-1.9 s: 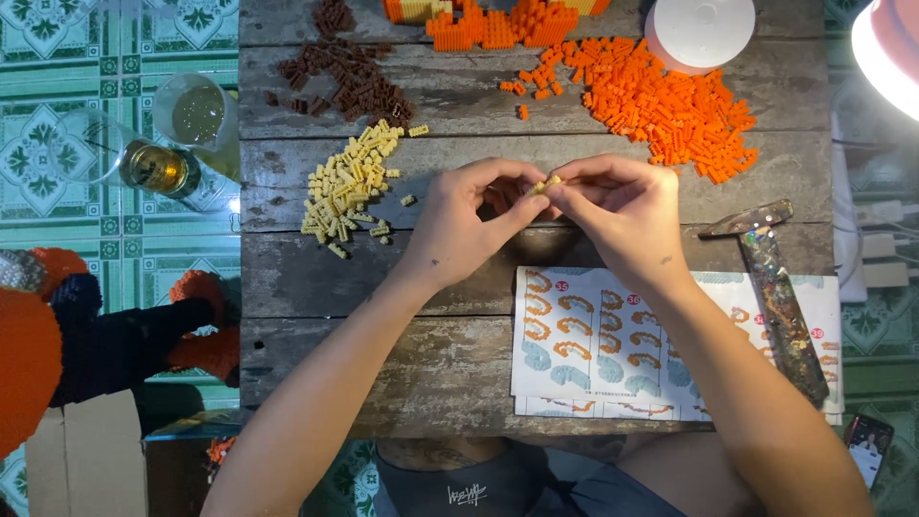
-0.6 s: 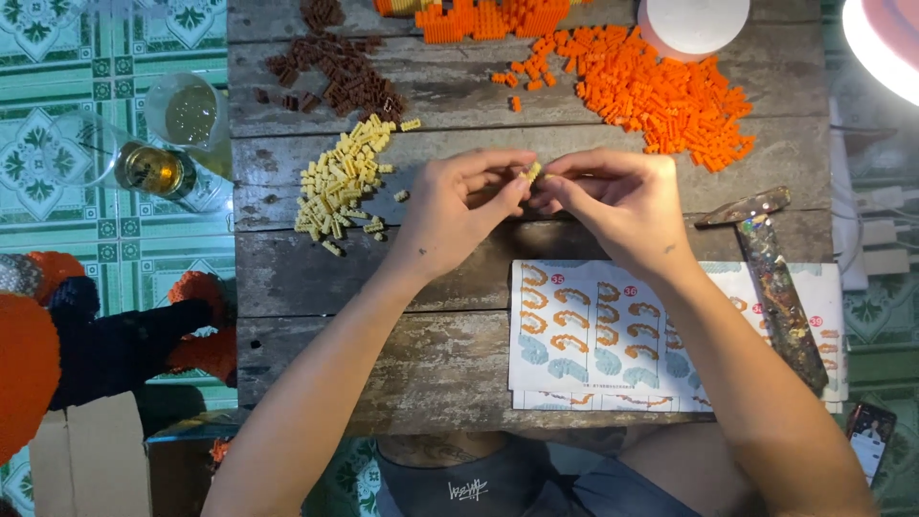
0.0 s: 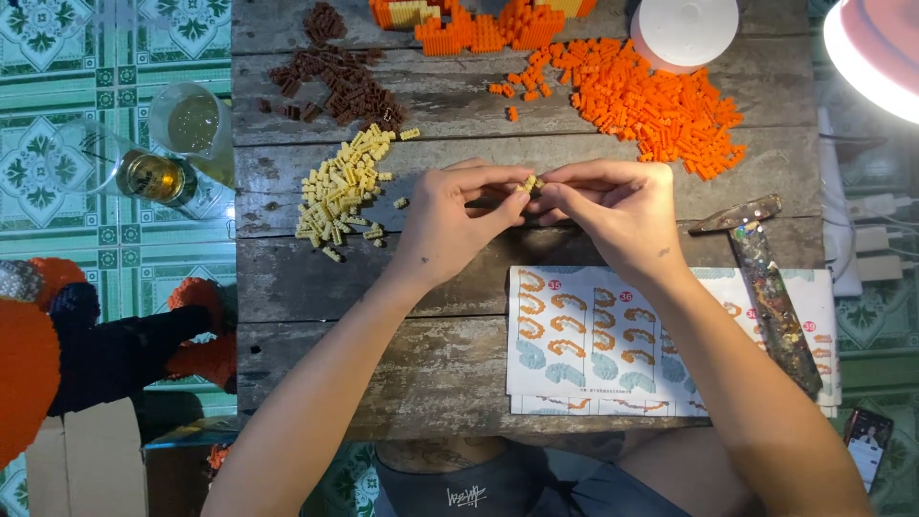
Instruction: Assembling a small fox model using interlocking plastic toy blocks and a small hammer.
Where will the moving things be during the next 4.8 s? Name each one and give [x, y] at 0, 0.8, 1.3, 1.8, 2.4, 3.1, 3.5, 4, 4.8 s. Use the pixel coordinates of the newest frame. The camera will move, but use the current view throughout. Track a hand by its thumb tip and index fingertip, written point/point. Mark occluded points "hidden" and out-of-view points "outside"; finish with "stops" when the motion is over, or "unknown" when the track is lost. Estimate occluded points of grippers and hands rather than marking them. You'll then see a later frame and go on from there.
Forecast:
pale yellow block strip: [528, 184] [532, 189] [552, 189] [610, 146] [593, 187] [583, 189] [584, 192] [561, 197] [529, 204]
curved orange block ear layer: hidden hidden hidden [601, 190] [546, 176] [559, 195] [558, 197] [546, 199] [541, 197]
left hand: [525, 194]/[532, 171] [529, 201]/[534, 179] [540, 204]/[540, 163] [546, 225]/[558, 202] [495, 188]/[498, 173] [521, 205]/[521, 194] stops
right hand: [541, 191]/[541, 175] [539, 200]/[541, 181] [556, 199]/[555, 171] [635, 139]/[642, 131] [613, 214]/[619, 201] [575, 192]/[577, 188] [580, 191]/[577, 188] [556, 210]/[555, 203] [551, 217]/[540, 206]

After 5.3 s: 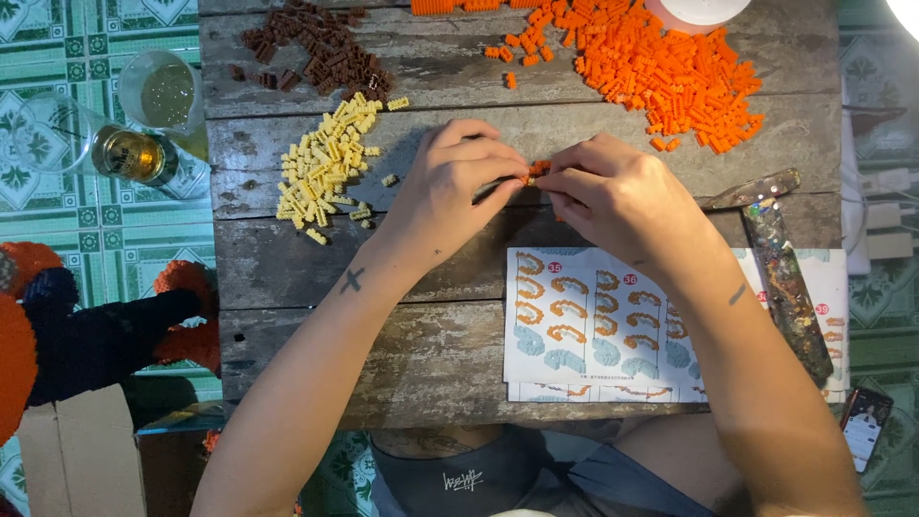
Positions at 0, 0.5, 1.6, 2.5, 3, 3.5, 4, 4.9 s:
pale yellow block strip: [530, 181] hidden [544, 134] [547, 135] [543, 132] [544, 136] [568, 121] [632, 61]
curved orange block ear layer: [543, 172] [547, 172] [555, 142] [555, 140] [552, 136] [552, 141] [573, 123] [639, 69]
orange and yellow block fox head with ears: [467, 4] [467, 4] [467, 4] [467, 4] [467, 4] [467, 4] [467, 4] outside
left hand: [523, 184]/[527, 169] [523, 183]/[527, 167] [532, 174]/[537, 155] [532, 179]/[534, 151] [531, 171]/[530, 145] [534, 173]/[536, 146] [502, 129]/[506, 83] outside
right hand: [555, 188]/[542, 183] [566, 185]/[544, 180] [555, 165]/[561, 131] [546, 173]/[547, 143] [542, 171]/[544, 142] [538, 173]/[542, 142] [554, 153]/[567, 127] [628, 93]/[632, 79]

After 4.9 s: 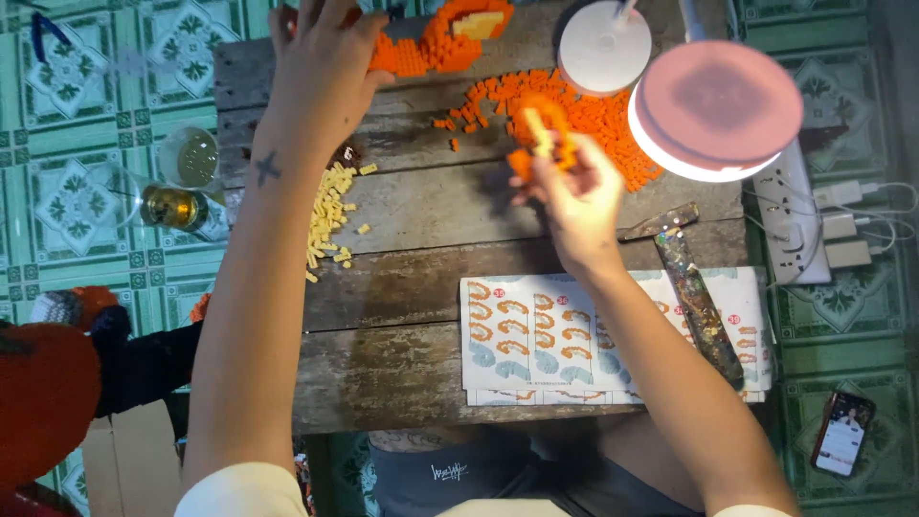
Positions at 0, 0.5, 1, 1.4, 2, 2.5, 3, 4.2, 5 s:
pale yellow block strip: [538, 132] [559, 122] [582, 110] [602, 100] [499, 195] [459, 275] [456, 273] [457, 274] hidden
curved orange block ear layer: [544, 138] [632, 114] [715, 27] [609, 103] [514, 198] [469, 272] [468, 272] [466, 274] [482, 276]
orange and yellow block fox head with ears: [419, 50] [483, 244] [535, 295] [535, 291] [523, 294] [523, 281] [521, 282] [525, 292] [525, 293]
small paint-speckled hammer: [694, 292] [694, 292] [694, 292] [694, 292] [694, 292] [694, 292] [694, 292] [530, 313] [486, 312]
left hand: [388, 74]/[380, 18] [453, 271]/[452, 225] [512, 323]/[505, 267] [507, 322]/[498, 249] [417, 216]/[447, 193] [440, 279]/[457, 247] [441, 275]/[453, 257] [450, 279]/[446, 262] [447, 283]/[444, 265]
right hand: [535, 158]/[543, 144] [650, 119]/[716, 106] [660, 115]/[725, 57] [586, 146]/[605, 81] [517, 236]/[514, 164] [483, 312]/[469, 256] [493, 319]/[473, 249] [547, 346]/[519, 288] [496, 334]/[462, 285]

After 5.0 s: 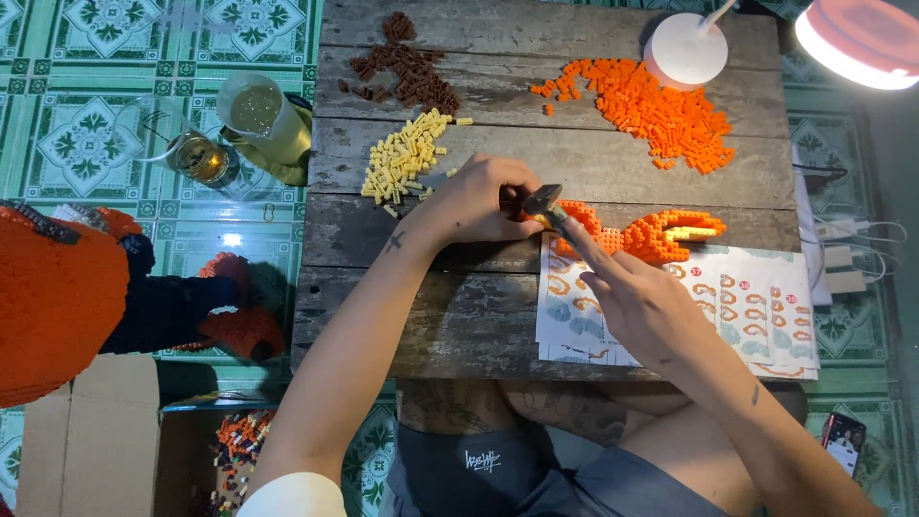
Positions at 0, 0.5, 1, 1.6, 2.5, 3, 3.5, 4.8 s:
curved orange block ear layer: [577, 223] [574, 220] [566, 223] stops
small paint-speckled hammer: [589, 250] [584, 253] [593, 254] [589, 256] [583, 248] [584, 244] [596, 244] [612, 247]
right hand: [589, 279]/[566, 223] [590, 283]/[569, 230] [597, 284]/[584, 230] [596, 288]/[580, 233] [604, 286]/[579, 231] [607, 283]/[587, 233] [613, 282]/[599, 227] [622, 284]/[618, 231]

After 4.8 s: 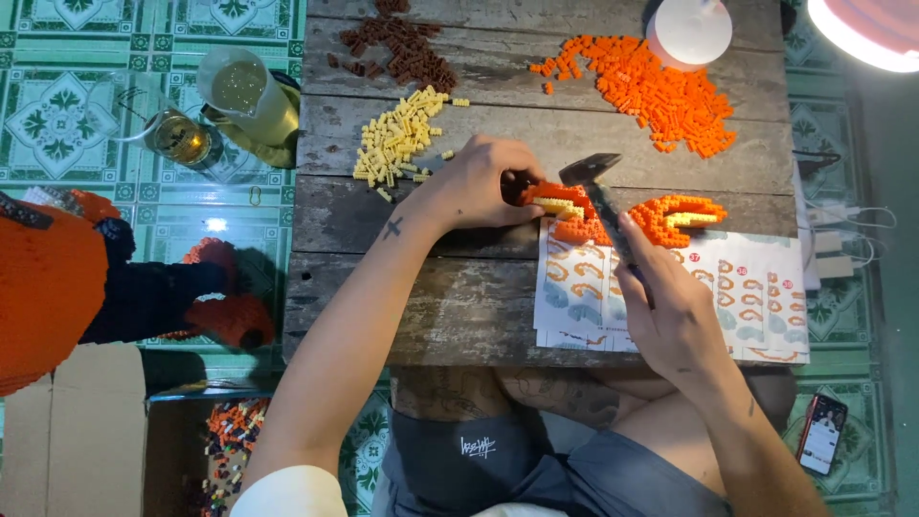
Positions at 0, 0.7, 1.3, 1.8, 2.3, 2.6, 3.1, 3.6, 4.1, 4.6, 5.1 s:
small paint-speckled hammer: [617, 233] [624, 240] [637, 251] [638, 266] [631, 281] [624, 283] [626, 274] [628, 267] [630, 253] [618, 247] [601, 249]
right hand: [624, 271]/[622, 216] [633, 281]/[632, 225] [646, 288]/[650, 231] [639, 304]/[646, 246] [636, 327]/[641, 275] [630, 329]/[625, 278] [633, 320]/[633, 273] [633, 312]/[629, 259] [635, 301]/[635, 250] [629, 295]/[628, 243] [611, 296]/[604, 240]

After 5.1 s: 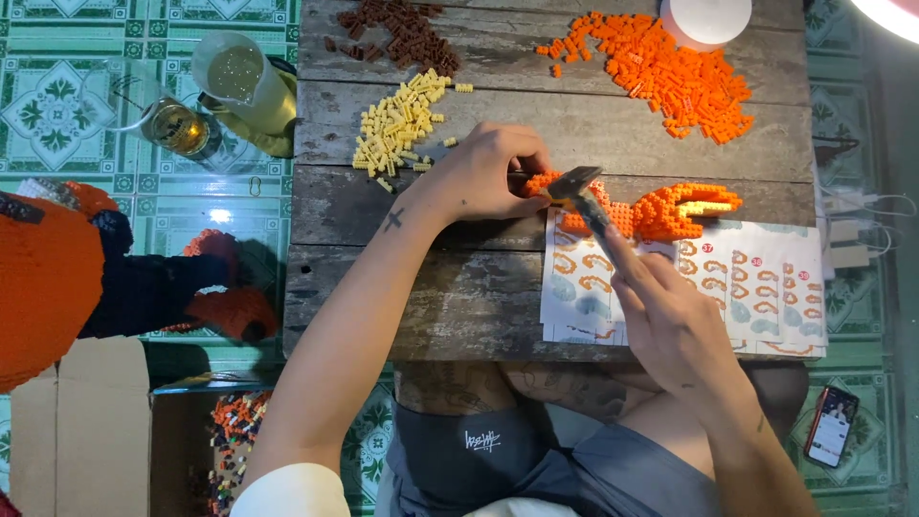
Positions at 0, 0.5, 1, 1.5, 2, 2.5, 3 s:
small paint-speckled hammer: [610, 241] [661, 241] [655, 268] [678, 259] [662, 243] [664, 238] [684, 234]
left hand: [565, 208]/[540, 184] [543, 201]/[540, 187] stops
right hand: [620, 289]/[614, 232] [665, 288]/[666, 244] [661, 312]/[659, 263] [682, 307]/[678, 258] [674, 291]/[659, 234] [685, 288]/[662, 230] [691, 287]/[689, 234]

